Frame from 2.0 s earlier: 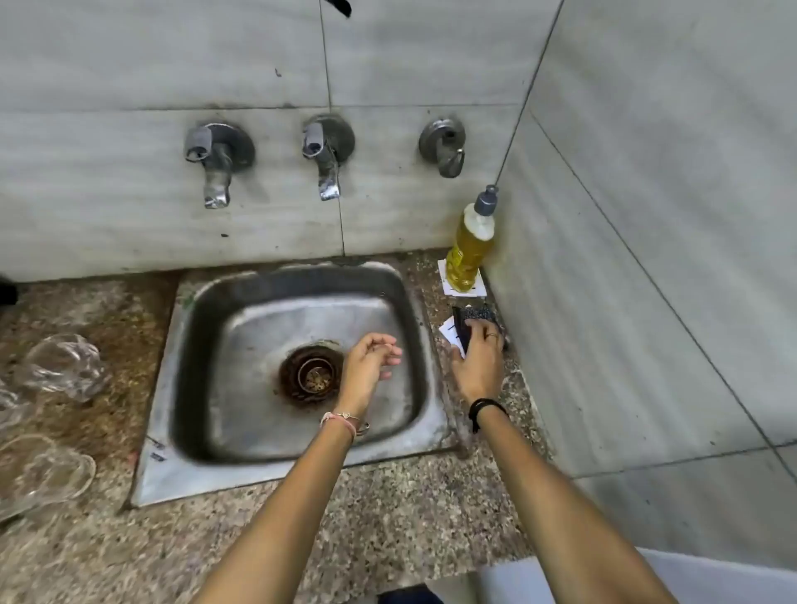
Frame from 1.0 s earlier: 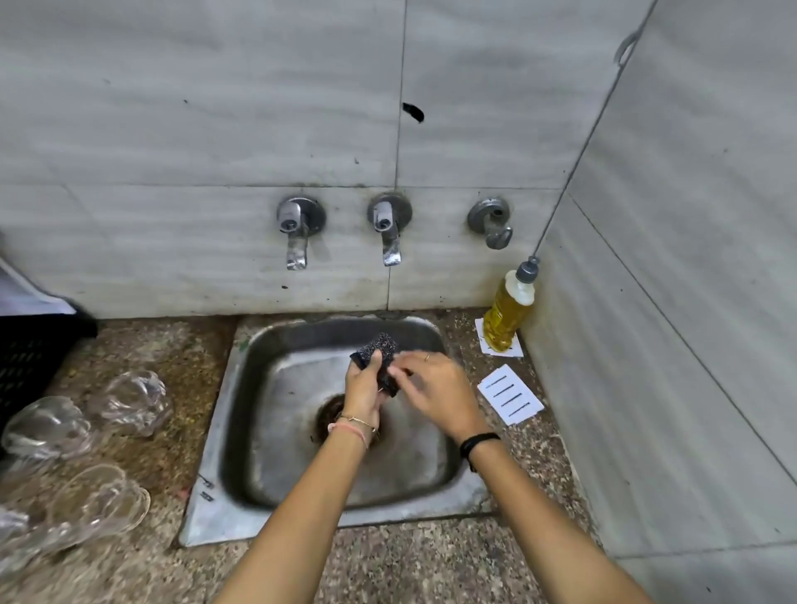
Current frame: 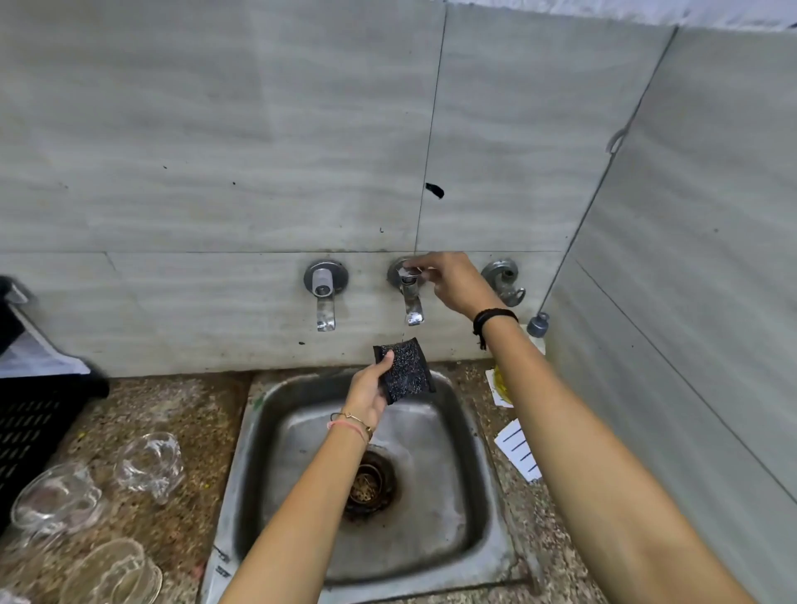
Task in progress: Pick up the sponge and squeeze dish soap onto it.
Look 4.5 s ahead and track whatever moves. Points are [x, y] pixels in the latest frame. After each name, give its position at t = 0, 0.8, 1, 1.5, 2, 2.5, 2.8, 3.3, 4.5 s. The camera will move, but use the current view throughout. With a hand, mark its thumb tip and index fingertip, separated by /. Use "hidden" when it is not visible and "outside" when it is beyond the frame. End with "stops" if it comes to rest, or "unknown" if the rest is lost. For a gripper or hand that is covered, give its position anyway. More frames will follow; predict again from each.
black scouring sponge: [405, 370] [388, 379] [382, 374] [385, 354] [411, 374] [398, 364] [397, 360] [384, 375] [424, 383]
left hand: [396, 357]/[403, 361] [382, 366]/[388, 371] [375, 364]/[383, 367] [375, 345]/[382, 345] [389, 363]/[401, 365] [376, 348]/[390, 351] [374, 346]/[388, 350] [361, 358]/[377, 365] [406, 367]/[421, 371]
right hand: [438, 273]/[412, 264] [432, 274]/[411, 264] [430, 274]/[410, 263] [431, 274]/[411, 263] [430, 274]/[411, 263] [430, 274]/[411, 262] [430, 273]/[418, 261] [426, 285]/[420, 274] [524, 364]/[554, 365]

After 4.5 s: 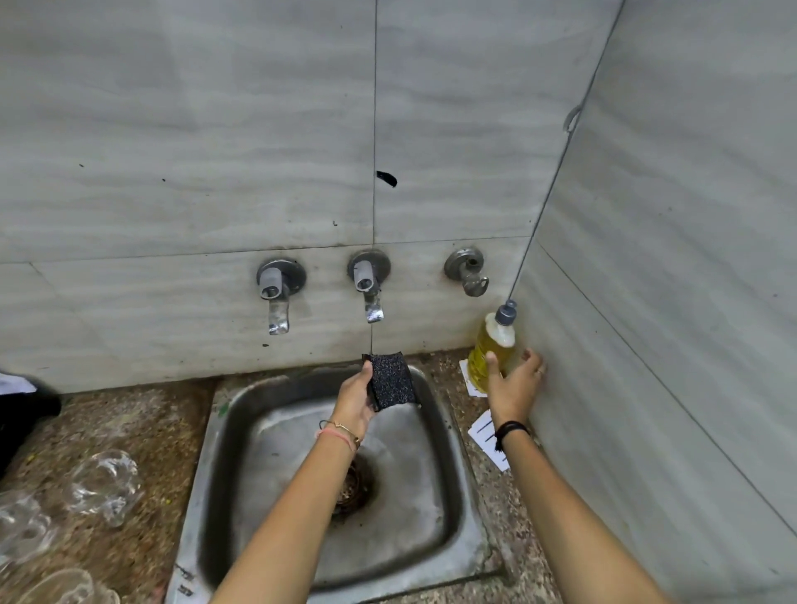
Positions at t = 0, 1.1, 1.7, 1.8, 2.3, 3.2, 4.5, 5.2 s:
black scouring sponge: [391, 381] [382, 399] [367, 422] [368, 423] [369, 427] [381, 409] [388, 412] [375, 450]
yellow dish soap bottle: [493, 347] [445, 359] [441, 363] [442, 361] [454, 365] [462, 390] [493, 347] [491, 349]
left hand: [372, 365]/[388, 368] [364, 384]/[376, 389] [342, 409]/[356, 412] [343, 411]/[356, 413] [344, 413]/[357, 416] [362, 400]/[373, 400] [379, 401]/[384, 406] [341, 465]/[351, 465]
right hand: [492, 355]/[523, 354] [443, 388]/[445, 344] [434, 372]/[409, 367] [437, 370]/[408, 362] [451, 377]/[419, 363] [462, 412]/[450, 368] [488, 362]/[523, 353] [370, 459]/[370, 449]

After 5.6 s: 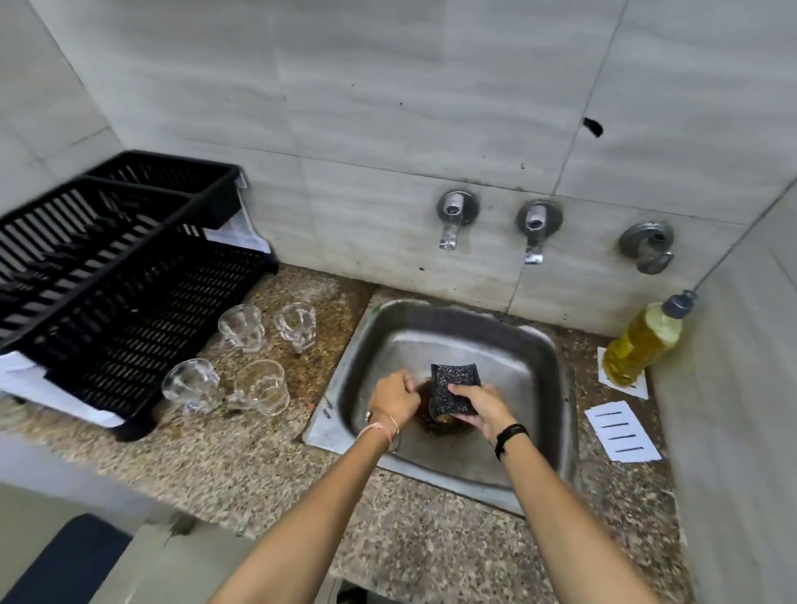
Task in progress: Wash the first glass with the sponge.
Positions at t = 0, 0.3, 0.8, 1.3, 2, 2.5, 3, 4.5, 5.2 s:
black scouring sponge: [455, 389] [429, 379] [393, 365] [382, 376] [355, 385] [403, 376] [476, 386] [443, 324] [448, 326]
clear glass cup with handle: [260, 389] [260, 389] [260, 389] [260, 389] [268, 387] [343, 368] [433, 380] [459, 328] [459, 326]
left hand: [407, 393]/[414, 393] [368, 369]/[360, 358] [311, 343]/[294, 346] [320, 378]/[317, 369] [245, 395]/[253, 398] [337, 345]/[330, 365] [443, 358]/[433, 358] [443, 310]/[451, 315] [448, 309]/[456, 316]
right hand: [446, 391]/[450, 384] [421, 381]/[426, 375] [388, 365]/[395, 356] [376, 374]/[382, 366] [351, 384]/[358, 372] [398, 376]/[404, 365] [468, 390]/[473, 383] [441, 334]/[441, 317] [440, 339]/[448, 323]

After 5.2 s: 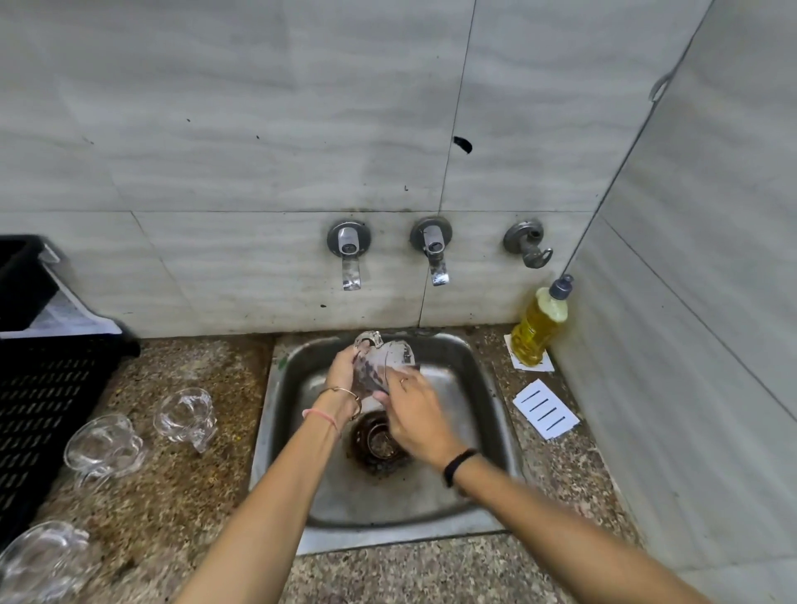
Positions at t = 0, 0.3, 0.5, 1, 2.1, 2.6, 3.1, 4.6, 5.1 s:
black scouring sponge: [377, 371] [378, 378] [381, 373] [379, 372] [392, 360] [391, 361] [397, 357] stops
clear glass cup with handle: [385, 362] [377, 370] [391, 365] [392, 366] [396, 358] [395, 359] [395, 365] [402, 357] [405, 353]
left hand: [369, 348]/[380, 354] [369, 355]/[390, 363] [378, 345]/[388, 351] [377, 344]/[389, 349] [387, 335]/[399, 344] [392, 338]/[401, 345] [399, 334]/[408, 348] [391, 337]/[406, 345] [402, 331]/[411, 339]
right hand: [373, 390]/[376, 367] [400, 396]/[386, 380] [381, 384]/[381, 372] [377, 374]/[382, 369] [387, 378]/[384, 371] [392, 385]/[394, 367] [411, 348]/[399, 351] [400, 357]/[399, 347] [401, 362]/[401, 364]

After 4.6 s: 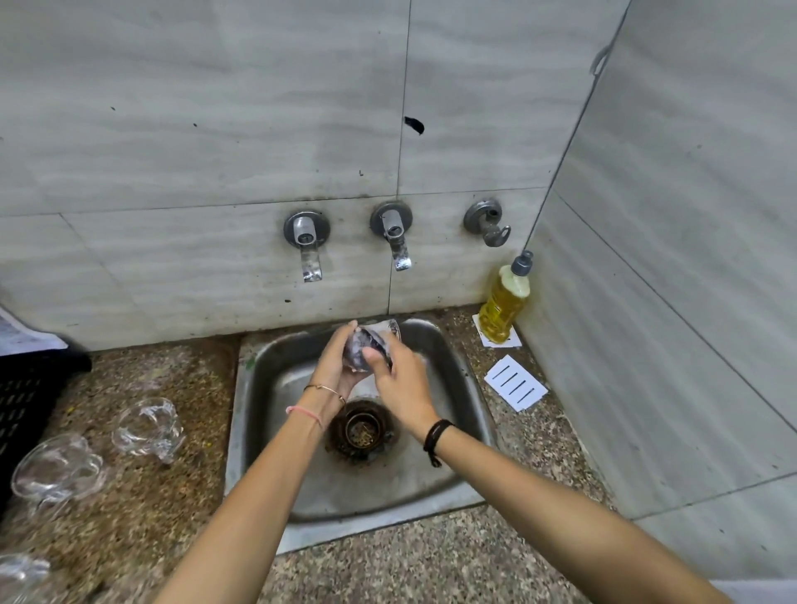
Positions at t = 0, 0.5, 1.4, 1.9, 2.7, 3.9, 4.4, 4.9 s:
black scouring sponge: [370, 347] [369, 347] [390, 357] [388, 360] [388, 361] [391, 344] [400, 330] [389, 329]
clear glass cup with handle: [371, 345] [374, 340] [392, 349] [392, 354] [387, 353] [385, 367] [389, 351] [390, 363]
left hand: [358, 326]/[373, 333] [368, 319]/[378, 326] [389, 319]/[390, 329] [386, 326]/[397, 339] [388, 336]/[378, 342] [380, 340]/[382, 318] [366, 309]/[403, 324] [366, 307]/[402, 314]
right hand: [368, 345]/[366, 336] [369, 350]/[370, 352] [388, 357]/[385, 351] [392, 391]/[388, 370] [374, 359]/[369, 349] [378, 314]/[389, 339] [378, 291]/[391, 306] [376, 286]/[396, 288]

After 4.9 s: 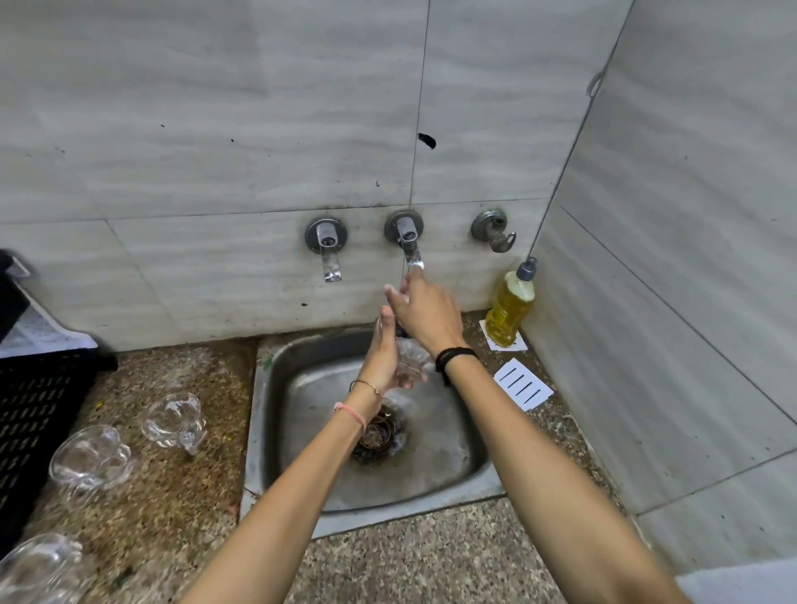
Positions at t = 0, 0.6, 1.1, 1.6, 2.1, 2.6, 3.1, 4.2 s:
black scouring sponge: [403, 326] [420, 308] [397, 309] [410, 303] [404, 297] [420, 308] [422, 302] hidden
clear glass cup with handle: [406, 356] [393, 325] [381, 333] [390, 328] [394, 327] [395, 332] [405, 338] [391, 335]
left hand: [385, 302]/[415, 312] [356, 308]/[420, 321] [367, 293]/[413, 317] [370, 288]/[415, 315] [371, 287]/[430, 315] [380, 291]/[421, 324] [380, 305]/[434, 329] [394, 305]/[378, 310]
right hand: [393, 285]/[410, 288] [407, 270]/[415, 281] [382, 266]/[393, 280] [404, 261]/[406, 284] [400, 256]/[405, 283] [409, 276]/[397, 302] [411, 274]/[414, 301] [407, 286]/[411, 316]

